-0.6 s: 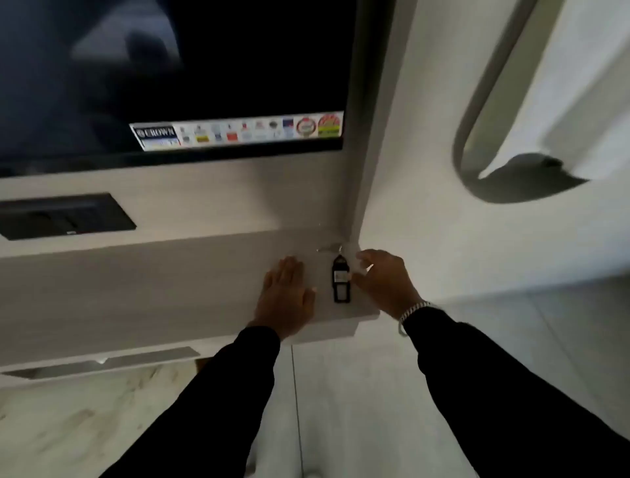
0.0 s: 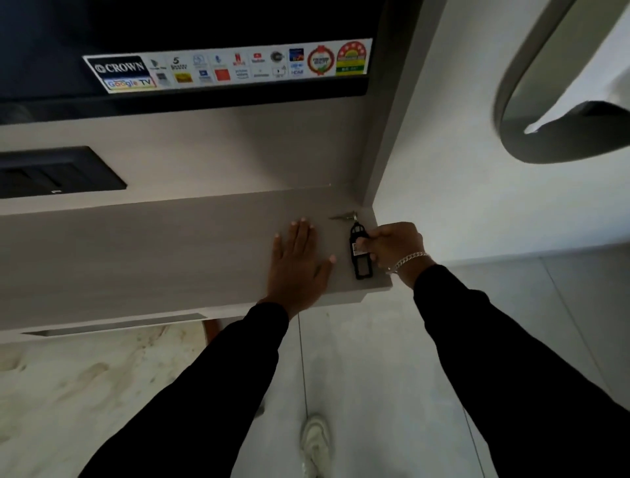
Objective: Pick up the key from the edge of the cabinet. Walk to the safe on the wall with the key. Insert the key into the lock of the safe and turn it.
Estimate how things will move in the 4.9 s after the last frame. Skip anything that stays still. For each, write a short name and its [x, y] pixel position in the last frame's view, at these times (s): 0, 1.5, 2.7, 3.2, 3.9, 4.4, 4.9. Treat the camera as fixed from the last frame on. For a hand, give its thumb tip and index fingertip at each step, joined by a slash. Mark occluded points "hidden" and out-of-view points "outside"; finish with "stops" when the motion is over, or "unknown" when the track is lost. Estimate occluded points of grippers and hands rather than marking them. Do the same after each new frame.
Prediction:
key with black tag: [360, 247] outside outside outside outside outside outside
left hand: [331, 258]/[311, 227] outside outside outside outside outside outside
right hand: [357, 242]/[367, 247] outside outside outside outside outside outside

